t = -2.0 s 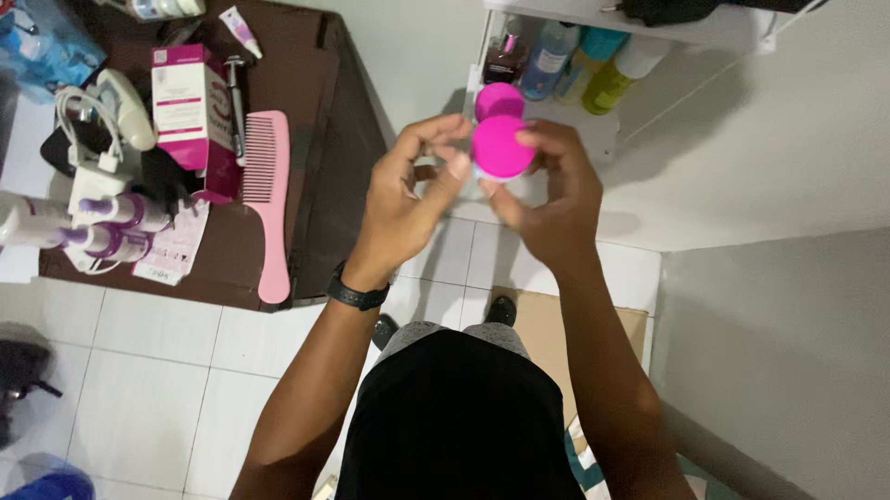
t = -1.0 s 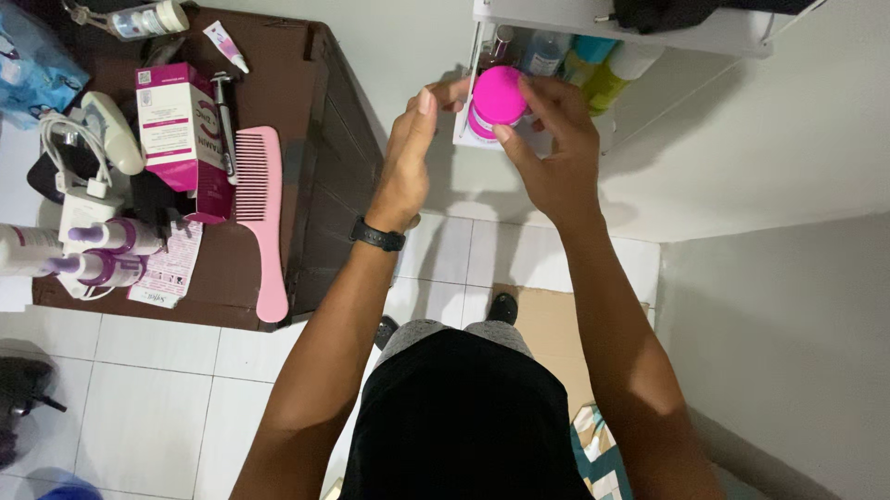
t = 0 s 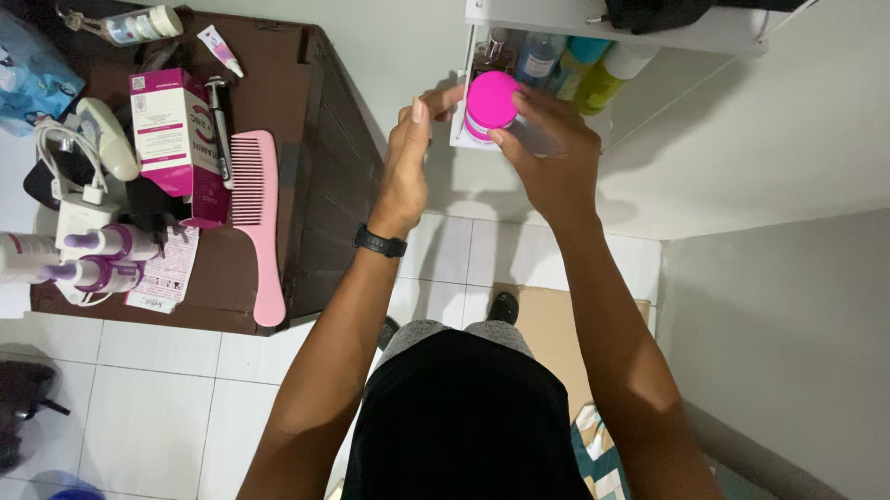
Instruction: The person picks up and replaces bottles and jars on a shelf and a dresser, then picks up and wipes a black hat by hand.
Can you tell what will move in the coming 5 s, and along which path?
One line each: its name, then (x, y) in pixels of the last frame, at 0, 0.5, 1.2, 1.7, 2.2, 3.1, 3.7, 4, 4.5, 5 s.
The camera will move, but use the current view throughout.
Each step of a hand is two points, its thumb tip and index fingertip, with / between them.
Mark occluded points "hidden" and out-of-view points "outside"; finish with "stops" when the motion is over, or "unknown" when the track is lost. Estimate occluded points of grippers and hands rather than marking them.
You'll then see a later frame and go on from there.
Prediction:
left hand: (413, 108)/(460, 93) (424, 128)/(452, 97) (430, 128)/(459, 99) (427, 121)/(462, 99) (427, 120)/(465, 101) (425, 123)/(463, 101) (424, 123)/(457, 100) (424, 126)/(456, 98) (436, 134)/(455, 104) (434, 136)/(459, 110)
right hand: (495, 134)/(516, 99) (512, 150)/(536, 97) (507, 148)/(531, 102) (498, 141)/(523, 101) (498, 143)/(523, 104) (498, 146)/(523, 109) (516, 151)/(531, 107) (532, 154)/(535, 102) (489, 149)/(524, 95) (491, 148)/(524, 96)

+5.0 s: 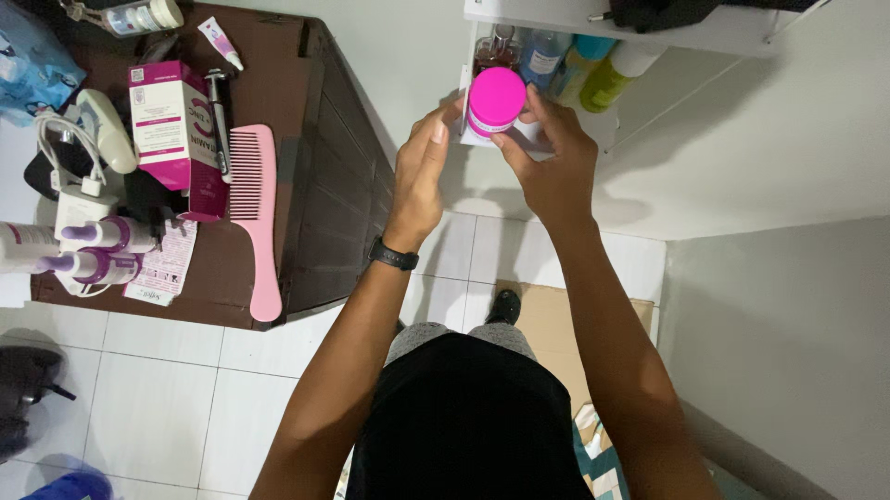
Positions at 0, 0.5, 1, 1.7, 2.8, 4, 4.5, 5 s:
jar with bright pink lid: (496, 97) (495, 99) (516, 89) stops
purple dropper bottle: (117, 235) (117, 235) (117, 235) (117, 235) (100, 240) (143, 299) (158, 285) (157, 283)
left hand: (436, 126)/(462, 99) (439, 125)/(462, 100) (435, 130)/(456, 97) (359, 238)/(303, 173) (62, 299)/outside (33, 319)/(120, 305) (65, 339)/(90, 304) (162, 330)/(98, 304)
right hand: (495, 138)/(529, 85) (495, 138)/(525, 87) (500, 143)/(531, 93) (470, 167)/(465, 156) (78, 270)/(55, 239) (91, 314)/(124, 284) (100, 266)/(163, 264) (111, 287)/(126, 262)

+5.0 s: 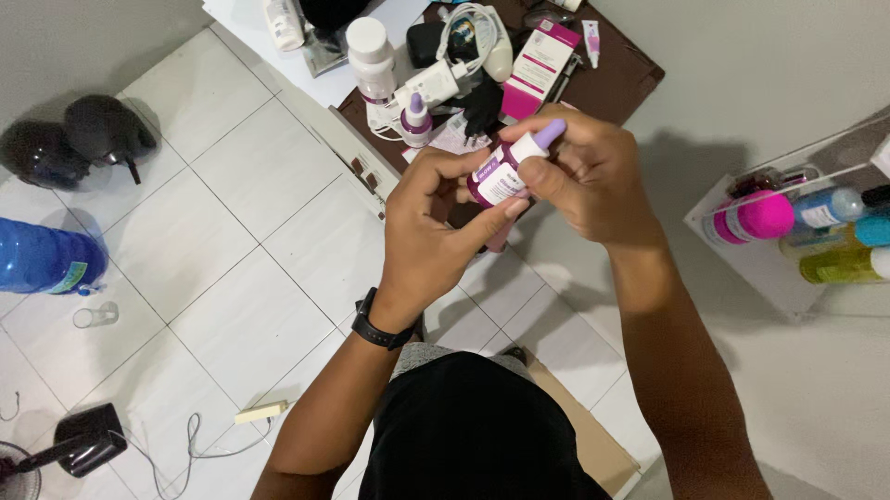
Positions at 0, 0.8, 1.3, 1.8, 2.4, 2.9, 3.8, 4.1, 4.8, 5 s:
purple dropper bottle: (506, 169) (559, 166) (610, 204) (715, 255) (795, 272) (785, 256) (769, 253) stops
left hand: (517, 204)/(490, 155) (560, 212)/(537, 143) (608, 240)/(606, 184) (696, 281)/(700, 242) (752, 303)/(760, 273) (738, 299)/(750, 273) (737, 295)/(756, 267) stops
right hand: (531, 153)/(519, 142) (601, 134)/(575, 142) (649, 174)/(627, 179) (720, 273)/(741, 246) (777, 278)/(812, 261) (765, 263)/(803, 245) (745, 266)/(794, 238) stops

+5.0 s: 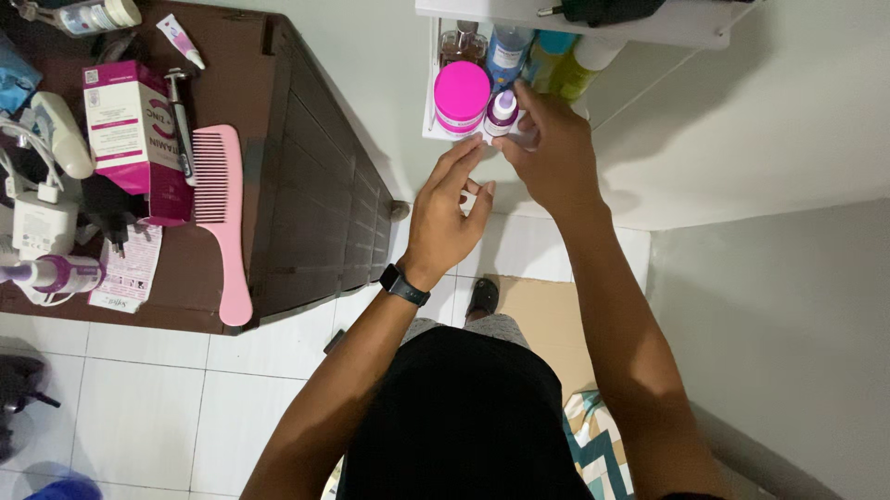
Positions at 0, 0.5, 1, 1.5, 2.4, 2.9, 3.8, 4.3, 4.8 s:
purple dropper bottle: (63, 274) (63, 274) (63, 274) (63, 274) (63, 274) (63, 274) (64, 259) (65, 238) (169, 168)
left hand: (490, 187)/(484, 144) (493, 188)/(487, 144) (496, 189)/(489, 144) (496, 189)/(487, 146) (487, 194)/(482, 149) (389, 235)/(372, 191) (50, 290)/outside outside/(51, 236) (90, 177)/(182, 184)
right hand: (496, 144)/(512, 79) (502, 147)/(524, 82) (494, 141)/(517, 75) (494, 139)/(517, 77) (511, 152)/(535, 102) (436, 175)/(442, 152) (0, 298)/outside outside/(19, 237) (132, 213)/(117, 175)

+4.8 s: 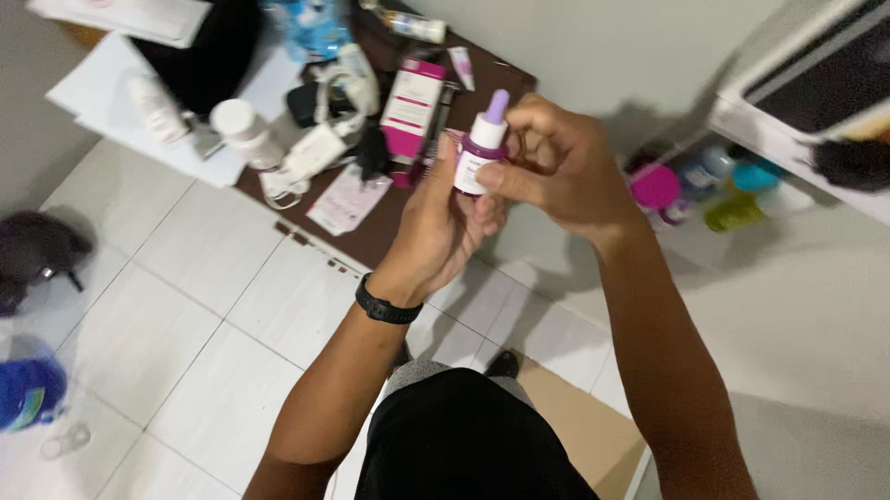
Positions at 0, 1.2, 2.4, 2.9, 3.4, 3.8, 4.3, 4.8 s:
purple dropper bottle: (481, 153) (712, 217) (712, 198) (712, 200) (718, 218) stops
left hand: (437, 139)/(494, 166) (662, 265)/(674, 231) (648, 255)/(655, 223) (653, 255)/(658, 222) (651, 256)/(657, 223) (653, 256)/(662, 223) (650, 245)/(664, 199) (264, 182)/(248, 167)
right hand: (482, 171)/(488, 144) (695, 230)/(723, 206) (692, 213)/(723, 184) (685, 220)/(732, 180) (689, 233)/(742, 194) (719, 253)/(756, 228) (685, 217)/(700, 210) (469, 155)/(463, 144)

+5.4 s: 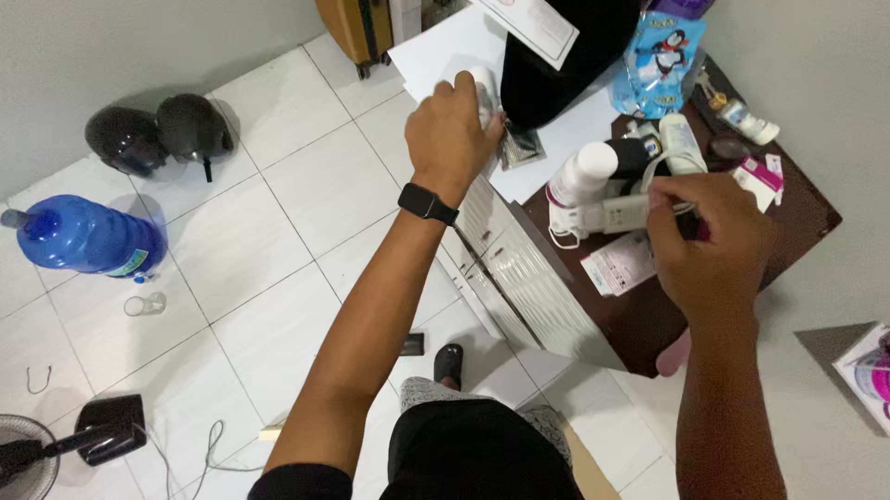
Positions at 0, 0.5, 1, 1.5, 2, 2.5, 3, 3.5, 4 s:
white and navy acne lotion bottle: (483, 94) (555, 155) (696, 102) (719, 103) (749, 125) (869, 251) outside outside outside
cream-colored sunscreen bottle: (681, 146) (681, 146) (681, 146) (694, 189) (765, 153) outside outside outside outside
left hand: (497, 117)/(467, 100) (518, 150)/(553, 164) (681, 91)/(693, 138) (735, 122)/(726, 112) (775, 146)/(756, 141) outside/(874, 273) outside outside outside
right hand: (656, 190)/(657, 187) (649, 166)/(652, 125) (778, 146)/(786, 110) (703, 196)/(719, 188) (777, 153)/(805, 138) outside outside outside outside

